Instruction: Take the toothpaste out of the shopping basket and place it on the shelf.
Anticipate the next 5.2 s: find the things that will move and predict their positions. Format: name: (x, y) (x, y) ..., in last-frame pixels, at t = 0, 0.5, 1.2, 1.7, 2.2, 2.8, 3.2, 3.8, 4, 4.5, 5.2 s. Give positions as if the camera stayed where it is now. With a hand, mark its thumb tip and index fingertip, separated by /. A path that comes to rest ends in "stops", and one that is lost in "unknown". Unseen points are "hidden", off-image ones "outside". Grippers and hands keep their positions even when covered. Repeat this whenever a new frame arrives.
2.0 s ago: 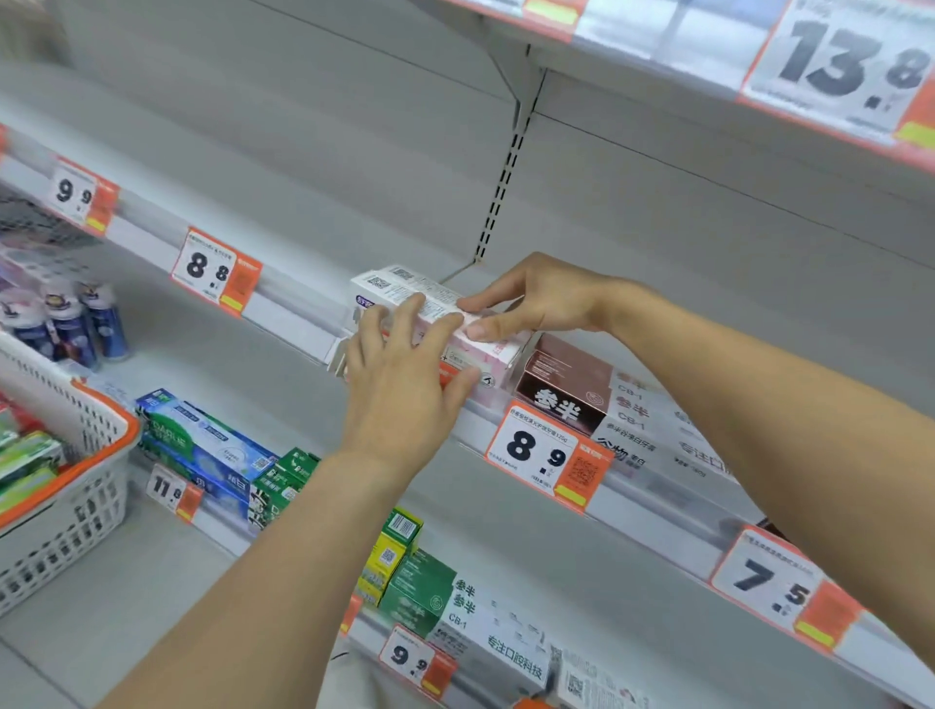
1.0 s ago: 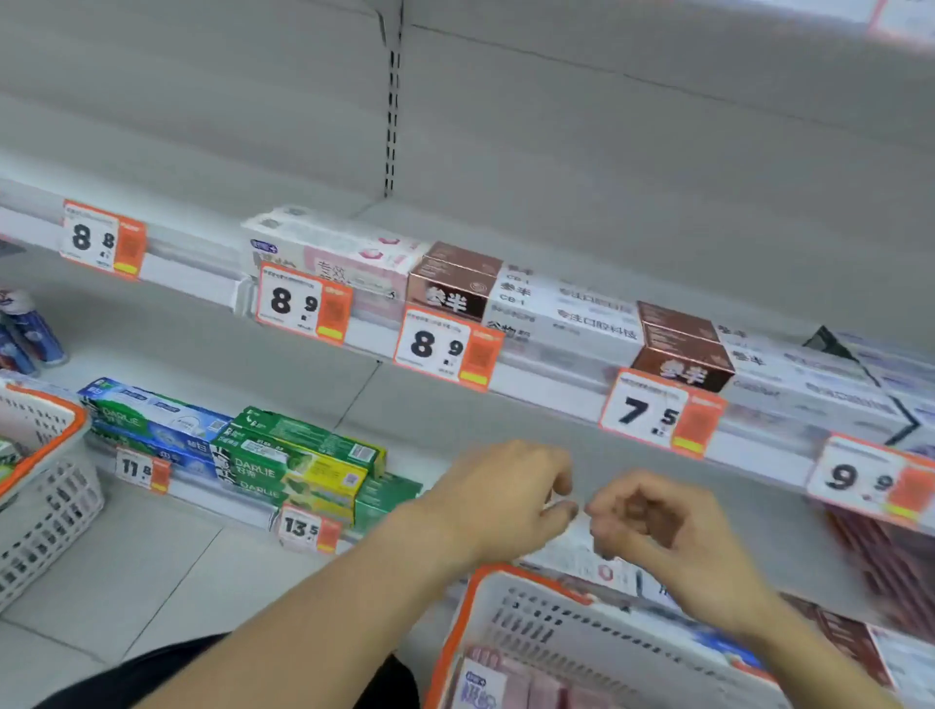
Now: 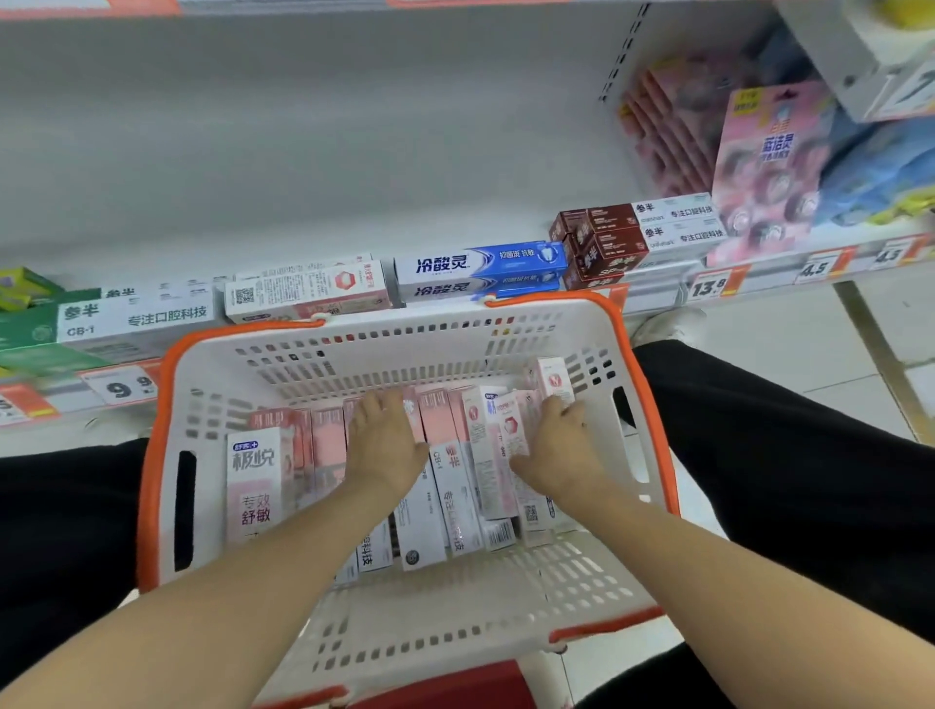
pink and white toothpaste box: (486, 450) (482, 449) (451, 452) (429, 412) (423, 388) (338, 355) outside hidden hidden hidden hidden
pink and white toothpaste box: (516, 446) (515, 446) (501, 467) (490, 415) (499, 377) (408, 435) (116, 164) hidden hidden hidden hidden
left hand: (423, 442)/(405, 396) (505, 469)/(482, 455) (451, 469)/(446, 465) (442, 460)/(451, 413) (474, 415)/(477, 385) (381, 439)/(385, 345) outside/(15, 199) unknown
right hand: (515, 462)/(549, 413) (517, 472)/(521, 426) (493, 485)/(519, 451) (479, 430)/(471, 417) (491, 390)/(469, 361) (485, 325)/(474, 273) (338, 97)/(369, 62) unknown

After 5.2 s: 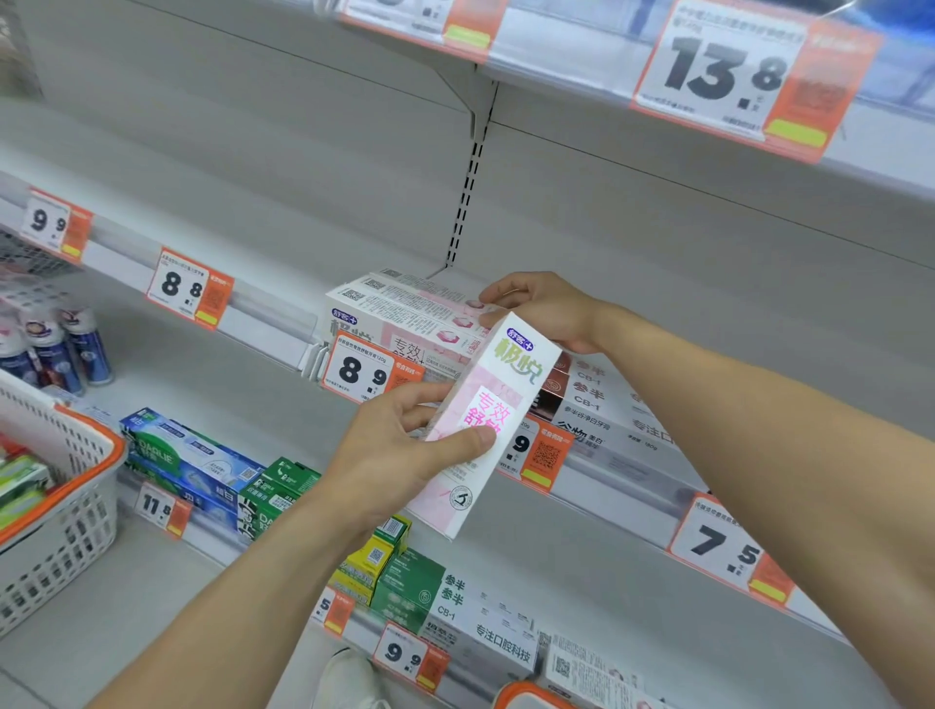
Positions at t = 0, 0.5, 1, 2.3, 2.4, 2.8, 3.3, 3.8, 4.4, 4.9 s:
pink and white toothpaste box: (482, 424) (495, 417) (515, 341) (469, 254) (459, 272) (440, 279) (457, 288) stops
left hand: (491, 438)/(468, 391) (500, 451)/(492, 393) (485, 378)/(463, 348) (474, 387)/(453, 328) (472, 388)/(453, 332) (471, 385)/(454, 331) (576, 450)/(559, 456) outside outside outside
right hand: (482, 322)/(480, 304) (528, 346)/(501, 328) (591, 283)/(555, 310) (494, 271)/(513, 253) (487, 285)/(503, 266) (483, 302)/(483, 300) (582, 389)/(579, 393) outside outside outside

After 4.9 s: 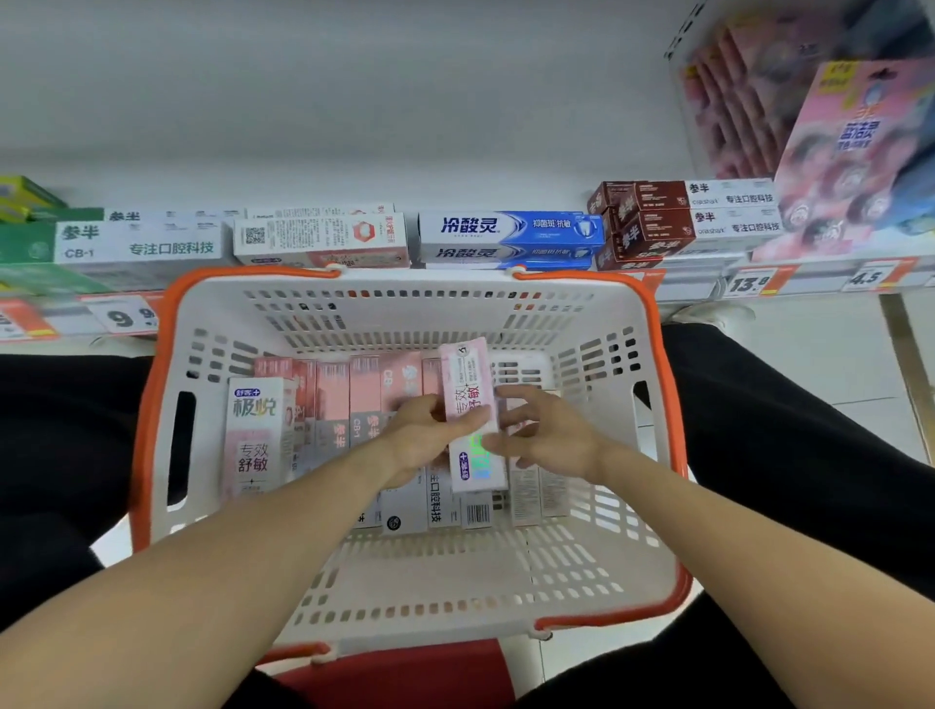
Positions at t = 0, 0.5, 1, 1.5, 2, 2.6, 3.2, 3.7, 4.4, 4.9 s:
pink and white toothpaste box: (472, 414) (477, 431) (477, 433) (492, 379) (496, 349) (416, 314) hidden hidden hidden hidden
pink and white toothpaste box: (555, 490) (555, 490) (547, 453) (583, 410) (665, 385) (856, 238) hidden hidden hidden hidden
left hand: (486, 413)/(480, 408) (492, 436)/(472, 413) (495, 440)/(472, 415) (516, 375)/(503, 365) (535, 383)/(529, 335) (451, 342)/(466, 330) unknown
right hand: (484, 439)/(491, 399) (528, 443)/(559, 413) (538, 460)/(556, 419) (566, 399)/(552, 387) (589, 313)/(569, 297) (721, 245)/(697, 211) outside unknown

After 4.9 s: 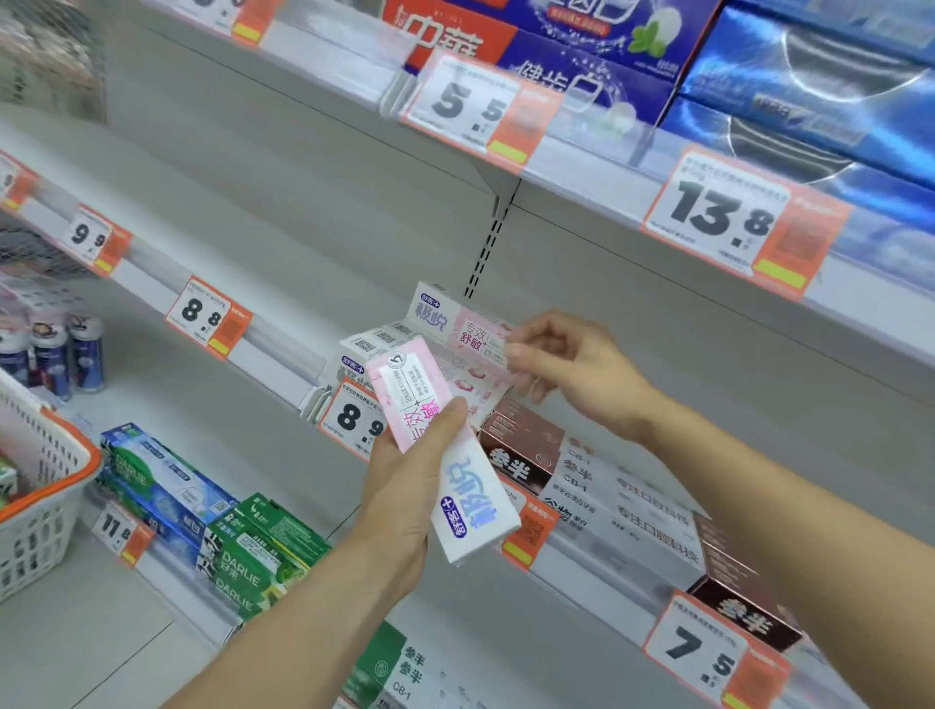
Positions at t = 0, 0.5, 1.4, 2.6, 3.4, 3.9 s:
pink and white toothpaste box: (443, 447) (477, 428) (462, 326) (457, 340) stops
pink and white toothpaste box: (467, 330) (458, 307) stops
left hand: (474, 401)/(452, 410) (501, 442)/(472, 378) (483, 448)/(467, 387) (532, 540)/(532, 540) outside outside
right hand: (504, 359)/(509, 342) (509, 431)/(510, 355) (491, 323)/(514, 313) (599, 582)/(609, 591) outside outside

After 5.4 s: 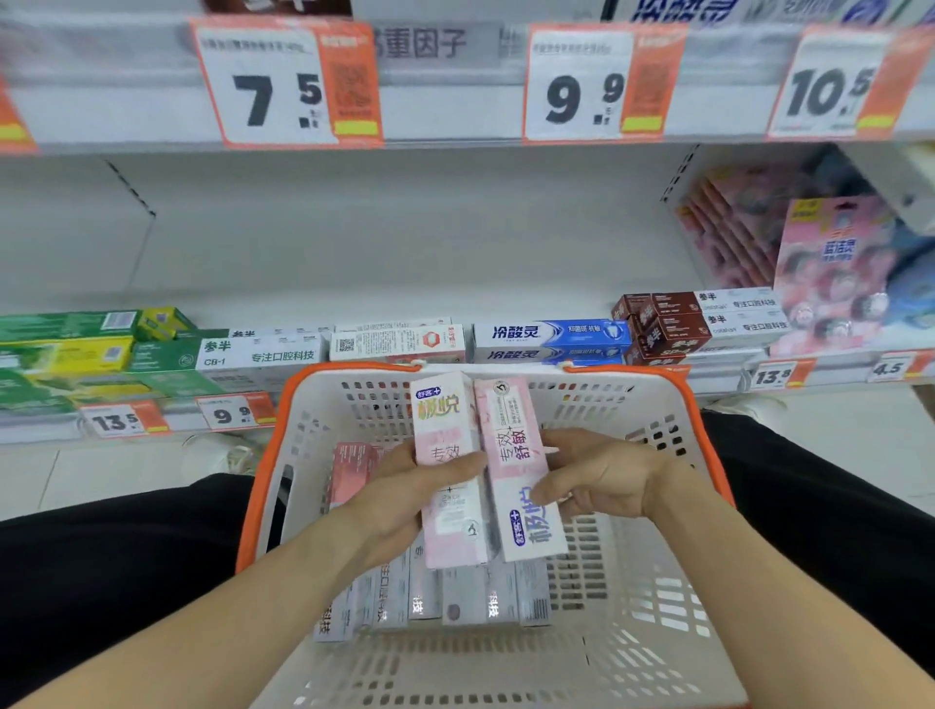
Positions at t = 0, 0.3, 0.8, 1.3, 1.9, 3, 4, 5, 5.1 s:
pink and white toothpaste box: (449, 468) (443, 473) (453, 464) (430, 470) (172, 418) outside hidden outside hidden
pink and white toothpaste box: (519, 468) (506, 450) (514, 444) (534, 366) (360, 301) outside outside stops
left hand: (485, 471)/(483, 442) (491, 474)/(487, 431) (496, 455)/(491, 417) (470, 464)/(467, 430) (276, 391)/(272, 355) outside outside outside outside
right hand: (533, 505)/(498, 459) (524, 483)/(499, 434) (503, 445)/(508, 424) (531, 386)/(521, 354) (414, 283)/(415, 281) outside outside outside outside

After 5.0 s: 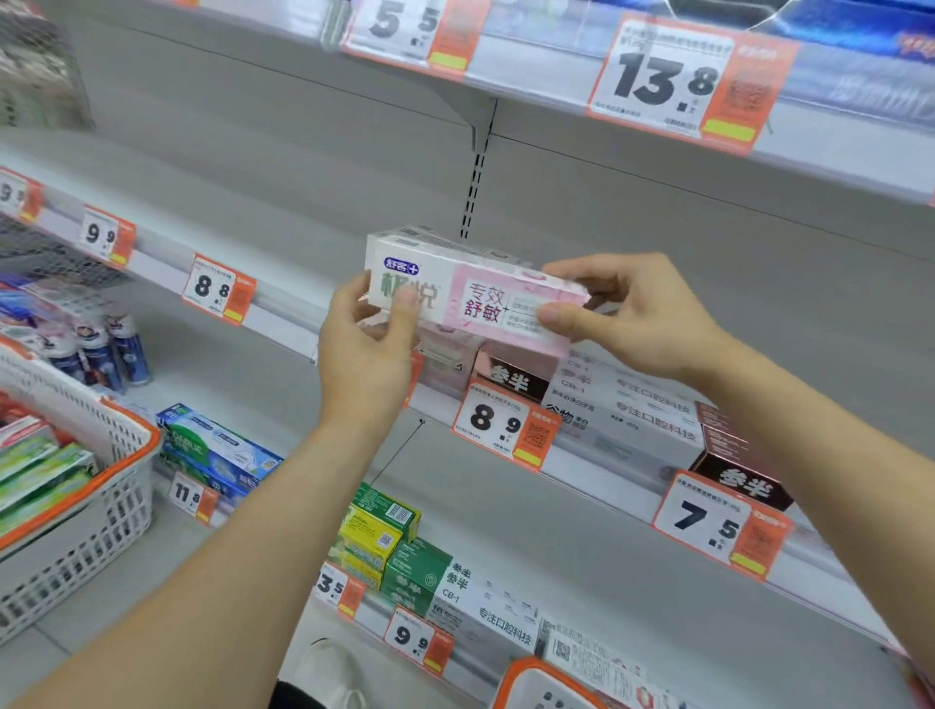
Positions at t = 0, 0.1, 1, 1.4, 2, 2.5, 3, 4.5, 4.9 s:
pink and white toothpaste box: (475, 295) (448, 274) (420, 282) (422, 282) (447, 286) hidden hidden hidden hidden
left hand: (405, 290)/(385, 277) (407, 318)/(368, 288) (463, 320)/(455, 263) (456, 334)/(453, 268) (533, 367)/(525, 358) outside outside outside outside
right hand: (542, 315)/(540, 279) (504, 291)/(510, 255) (456, 339)/(468, 268) (455, 352)/(462, 267) (610, 450)/(618, 451) outside outside outside outside

